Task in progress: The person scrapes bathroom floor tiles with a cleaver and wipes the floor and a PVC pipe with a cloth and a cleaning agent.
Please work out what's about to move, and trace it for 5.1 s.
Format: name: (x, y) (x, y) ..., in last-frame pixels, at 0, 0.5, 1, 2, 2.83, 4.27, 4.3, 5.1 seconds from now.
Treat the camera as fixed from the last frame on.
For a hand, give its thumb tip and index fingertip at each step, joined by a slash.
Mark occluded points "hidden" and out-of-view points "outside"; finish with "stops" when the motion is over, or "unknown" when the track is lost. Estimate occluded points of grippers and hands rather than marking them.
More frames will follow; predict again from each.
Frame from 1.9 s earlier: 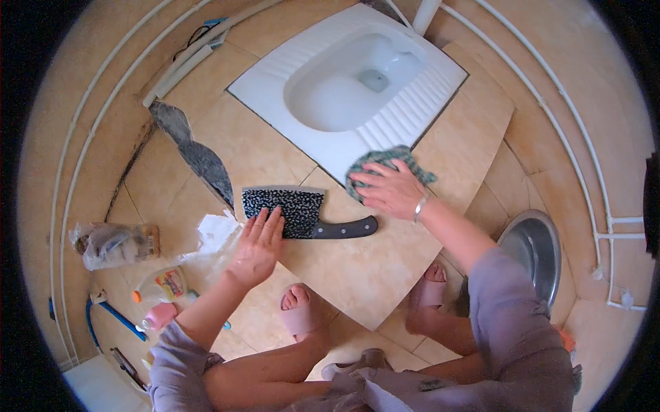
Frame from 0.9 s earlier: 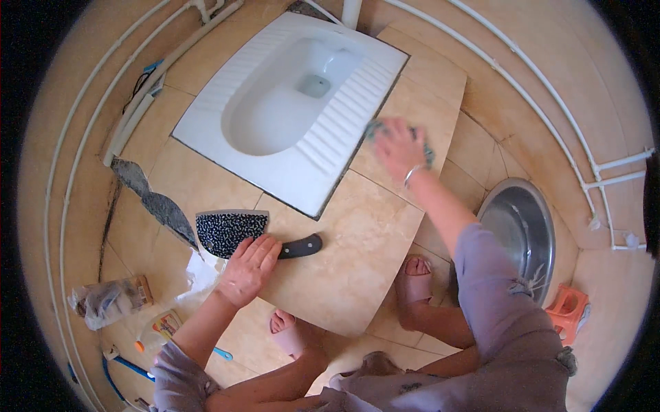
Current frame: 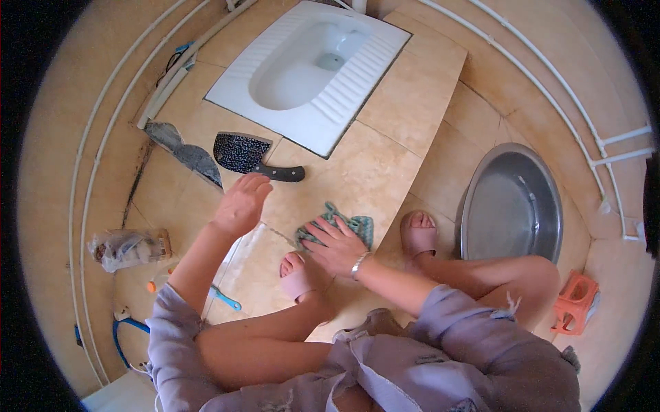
green striped cloth: (335, 232) (356, 214) (367, 204) (450, 63) (501, 120) (499, 214) (501, 214) (436, 175)
left hand: (259, 199)/(268, 189) (290, 200)/(297, 177) (309, 188)/(303, 180) (416, 131)/(405, 105) (407, 130)/(402, 101) (485, 203)/(492, 205) (486, 203)/(492, 205) (393, 160)/(394, 185)
right hand: (319, 254)/(312, 243) (343, 226)/(340, 212) (352, 223)/(352, 205) (434, 59)/(436, 54) (502, 107)/(503, 111) (499, 199)/(503, 198) (504, 199)/(506, 199) (457, 149)/(449, 156)

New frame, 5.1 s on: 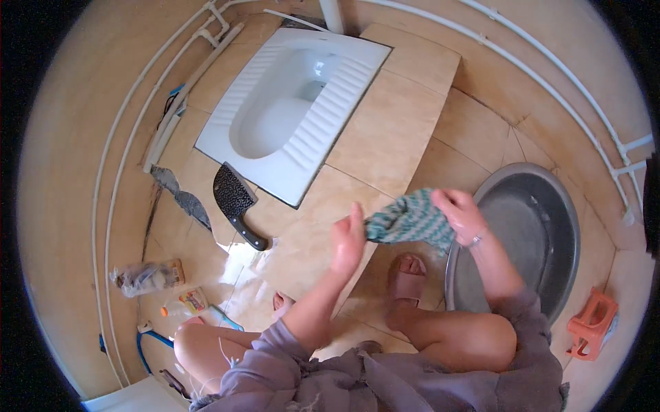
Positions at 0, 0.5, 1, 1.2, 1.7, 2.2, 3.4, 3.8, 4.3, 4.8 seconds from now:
black hammered cleaver: (236, 204) (238, 203) (233, 209) (219, 212) (291, 206) (308, 219) (307, 227) (255, 220) (295, 230) (295, 229)
green striped cloth: (410, 219) (368, 166) (329, 246) (333, 222) (350, 251) (378, 167) (380, 195) (339, 244) (358, 247) (308, 250)
left hand: (360, 206)/(366, 231) (256, 224)/(248, 222) (233, 232)/(235, 233) (226, 236)/(228, 239) (282, 235)/(272, 221) (309, 231)/(305, 212) (293, 236)/(282, 231) (250, 225)/(247, 231) (290, 241)/(288, 248) (277, 240)/(282, 233)
right hand: (435, 190)/(429, 195) (357, 157)/(360, 133) (327, 241)/(312, 230) (310, 229)/(307, 205) (341, 257)/(328, 245) (367, 169)/(360, 153) (370, 204)/(366, 193) (335, 257)/(333, 245) (349, 221)/(362, 225) (321, 260)/(329, 243)

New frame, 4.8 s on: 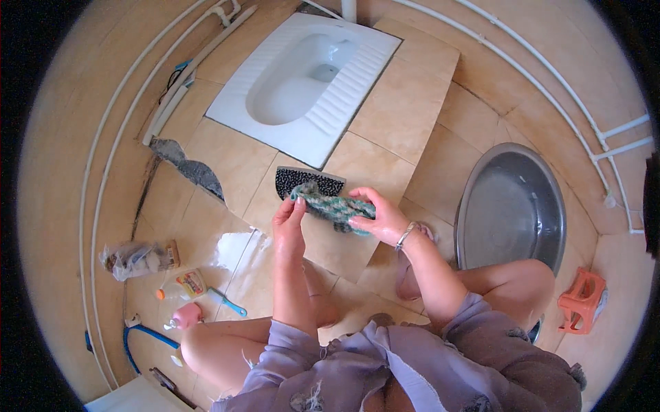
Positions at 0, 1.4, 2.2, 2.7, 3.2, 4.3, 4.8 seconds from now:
black hammered cleaver: (320, 188) hidden (378, 188) (385, 174) (401, 165) (405, 173) (399, 188)
green striped cloth: (334, 208) (323, 214) (370, 188) (378, 170) (394, 160) (399, 171) (392, 188)
left hand: (302, 200)/(306, 193) (274, 182)/(277, 163) (344, 181)/(343, 162) (352, 155)/(354, 143) (364, 150)/(366, 145) (370, 158)/(374, 154) (367, 180)/(373, 164)
right hand: (349, 216)/(355, 200) (360, 209)/(370, 191) (388, 205)/(396, 175) (405, 184)/(406, 167) (419, 178)/(418, 174) (424, 189)/(424, 186) (415, 212)/(421, 196)

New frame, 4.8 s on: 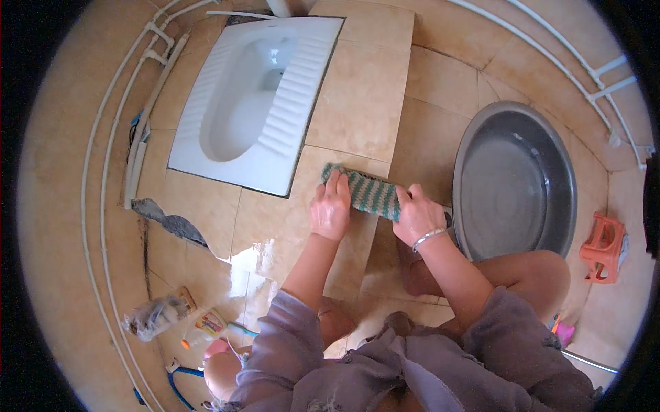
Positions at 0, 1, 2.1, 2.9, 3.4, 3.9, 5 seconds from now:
black hammered cleaver: (375, 196) (368, 179) (369, 178) (367, 199) (372, 167) (378, 168) (375, 161)
green striped cloth: (369, 195) (362, 175) (355, 173) (357, 198) (359, 163) (365, 164) (365, 157)
left hand: (340, 193)/(342, 174) (335, 174)/(337, 163) (328, 171)/(330, 159) (328, 194)/(331, 177) (328, 164)/(333, 147) (332, 158)/(334, 146) (337, 151)/(341, 141)
right hand: (400, 215)/(403, 194) (399, 194)/(399, 186) (392, 193)/(392, 188) (390, 212)/(393, 197) (395, 181)/(394, 169) (393, 183)/(393, 171) (398, 175)/(399, 171)

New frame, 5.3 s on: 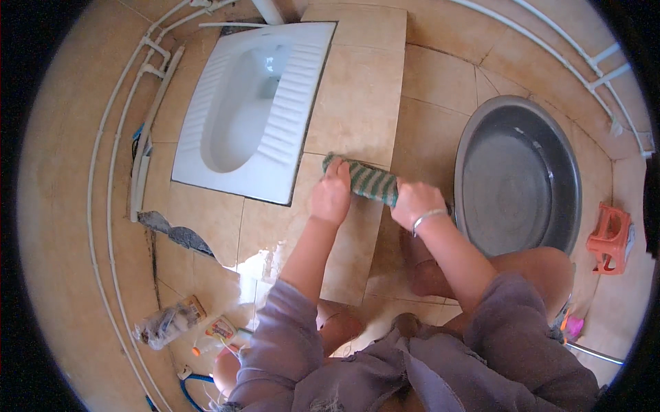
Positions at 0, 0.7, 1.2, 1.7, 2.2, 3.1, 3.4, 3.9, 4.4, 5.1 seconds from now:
black hammered cleaver: (382, 185) (304, 236) (293, 220) (283, 236) (275, 243) stops
green striped cloth: (369, 182) (315, 242) (319, 250) (376, 239) (381, 119) (476, 215) (476, 223) (451, 192) (437, 189) (384, 158)
left hand: (343, 179)/(345, 166) (264, 254)/(269, 231) (269, 245)/(285, 253) (254, 232)/(262, 240) (250, 241)/(255, 250) (399, 204)/(385, 174) (456, 223)/(452, 207) (441, 172)/(457, 171) (424, 183)/(437, 186) (382, 208)/(366, 182)
right hand: (401, 200)/(403, 192) (312, 268)/(310, 241) (313, 243)/(306, 239) (372, 210)/(366, 210) (383, 112)/(382, 105) (473, 218)/(480, 203) (472, 220)/(478, 213) (448, 196)/(453, 179) (425, 185)/(431, 186) (380, 171)/(379, 165)

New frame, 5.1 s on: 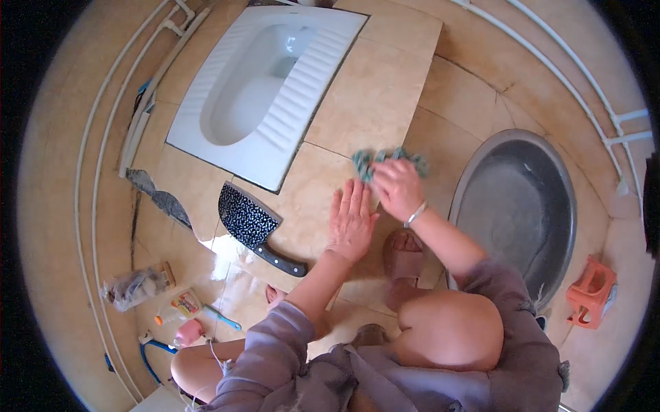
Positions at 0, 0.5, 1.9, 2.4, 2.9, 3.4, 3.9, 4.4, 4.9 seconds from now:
black hammered cleaver: (254, 227) (254, 227) (254, 227) (254, 227) (356, 195) (365, 198) (369, 197) (372, 196) (367, 191)
green striped cloth: (388, 165) (411, 180) (317, 243) (320, 228) (337, 216) (349, 203) (357, 200) (360, 197) (355, 192)
left hand: (373, 215)/(363, 185) (383, 201)/(370, 170) (272, 223)/(297, 221) (281, 210)/(278, 192) (316, 224)/(323, 197) (322, 200)/(335, 176) (329, 186)/(335, 173) (329, 180)/(338, 169) (326, 181)/(336, 169)
right hand: (380, 177)/(381, 170) (419, 176)/(421, 168) (353, 244)/(356, 224) (357, 235)/(382, 231) (378, 234)/(374, 201) (382, 229)/(383, 195) (384, 222)/(386, 199) stops

